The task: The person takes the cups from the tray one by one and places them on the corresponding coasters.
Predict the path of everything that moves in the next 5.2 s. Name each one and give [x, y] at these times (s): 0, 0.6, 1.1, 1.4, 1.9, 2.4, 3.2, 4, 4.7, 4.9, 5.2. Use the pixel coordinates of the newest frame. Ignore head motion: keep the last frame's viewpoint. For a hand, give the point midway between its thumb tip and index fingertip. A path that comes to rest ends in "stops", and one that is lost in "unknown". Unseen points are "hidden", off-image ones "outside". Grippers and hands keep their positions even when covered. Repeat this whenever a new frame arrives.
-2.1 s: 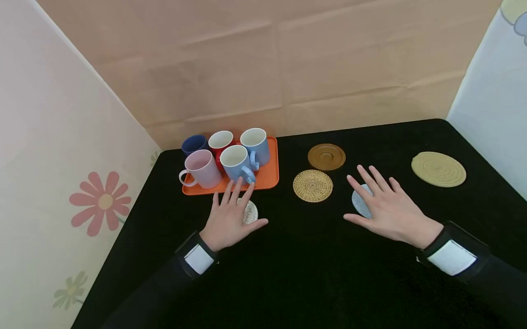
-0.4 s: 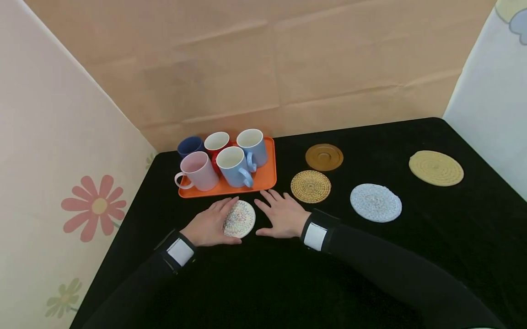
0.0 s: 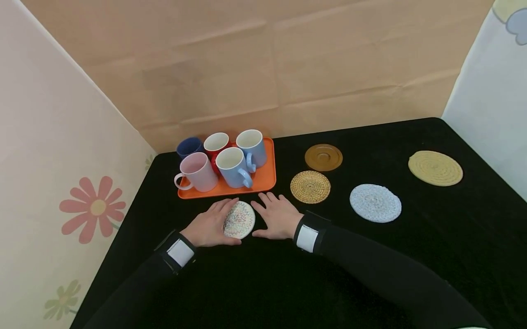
white speckled coaster: [237, 219] [237, 220] [236, 219] [234, 220] [221, 222] [212, 224] [202, 227] stops
left hand: [241, 220] [241, 221] [240, 222] [237, 223] [225, 226] [216, 228] [206, 230] [257, 215] [306, 192] [311, 189] [314, 187]

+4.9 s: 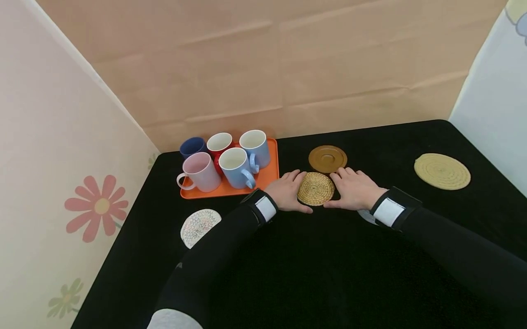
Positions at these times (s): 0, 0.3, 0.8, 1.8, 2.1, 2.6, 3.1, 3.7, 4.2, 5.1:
woven rattan coaster: [315, 188] [317, 188] [318, 189] [311, 204] [309, 209] [303, 215] [292, 220] [271, 224] [261, 224] [251, 224]
left hand: [315, 191] [317, 188] [320, 189] [314, 205] [312, 210] [306, 217] [296, 225] [276, 228] [265, 227] [256, 228]
right hand: [333, 190] [333, 192] [332, 193] [327, 211] [325, 216] [319, 222] [308, 227] [288, 230] [276, 230] [267, 229]

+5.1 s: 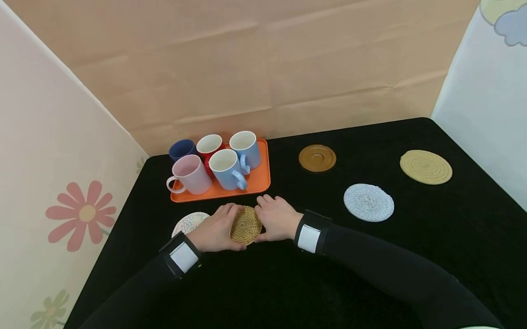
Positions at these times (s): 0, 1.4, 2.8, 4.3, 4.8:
brown wooden coaster: [317, 158] [317, 158] [316, 158] [308, 189] [307, 194]
left hand: [248, 229] [272, 219] [296, 200] [307, 189] [306, 196]
right hand: [259, 229] [317, 214] [320, 159] [315, 196] [313, 202]

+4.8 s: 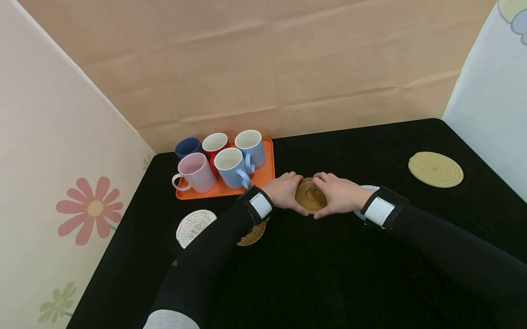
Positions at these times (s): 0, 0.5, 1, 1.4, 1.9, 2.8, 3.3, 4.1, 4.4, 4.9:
brown wooden coaster: [311, 195] [310, 203] [307, 209] [305, 214] [302, 219] [303, 221] stops
left hand: [311, 197] [309, 204] [306, 211] [304, 216] [301, 221] [298, 221] [309, 205] [360, 199] [363, 203] [362, 203]
right hand: [317, 203] [314, 210] [311, 218] [309, 223] [306, 228] [313, 230] [348, 214] [381, 206] [380, 208] [377, 209]

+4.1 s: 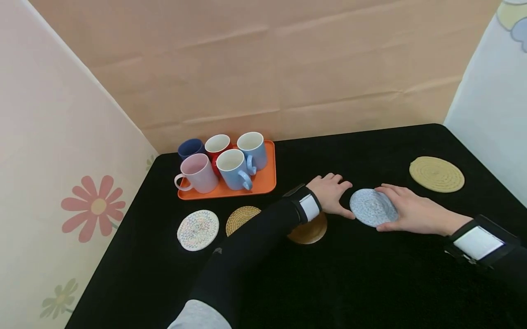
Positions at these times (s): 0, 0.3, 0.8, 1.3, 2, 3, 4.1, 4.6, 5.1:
light blue woven coaster: [374, 207] [373, 207] [372, 208] [372, 207] [371, 208] [363, 215] stops
left hand: [360, 201] [363, 205] [363, 206] [364, 206] [357, 205] [334, 193] [365, 196] [376, 202] unknown
right hand: [381, 209] [380, 211] [378, 212] [374, 210] [373, 212] [365, 221] [393, 184] [431, 165] [435, 167]

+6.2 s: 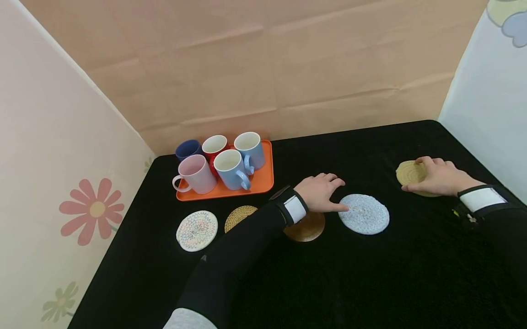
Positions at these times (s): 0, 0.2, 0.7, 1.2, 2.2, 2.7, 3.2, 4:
large yellow woven coaster: [422, 178] [420, 181] [419, 189] [420, 198] [422, 208] stops
right hand: [421, 174] [419, 177] [416, 186] [416, 197] [417, 209] [404, 198] [369, 193] [319, 192]

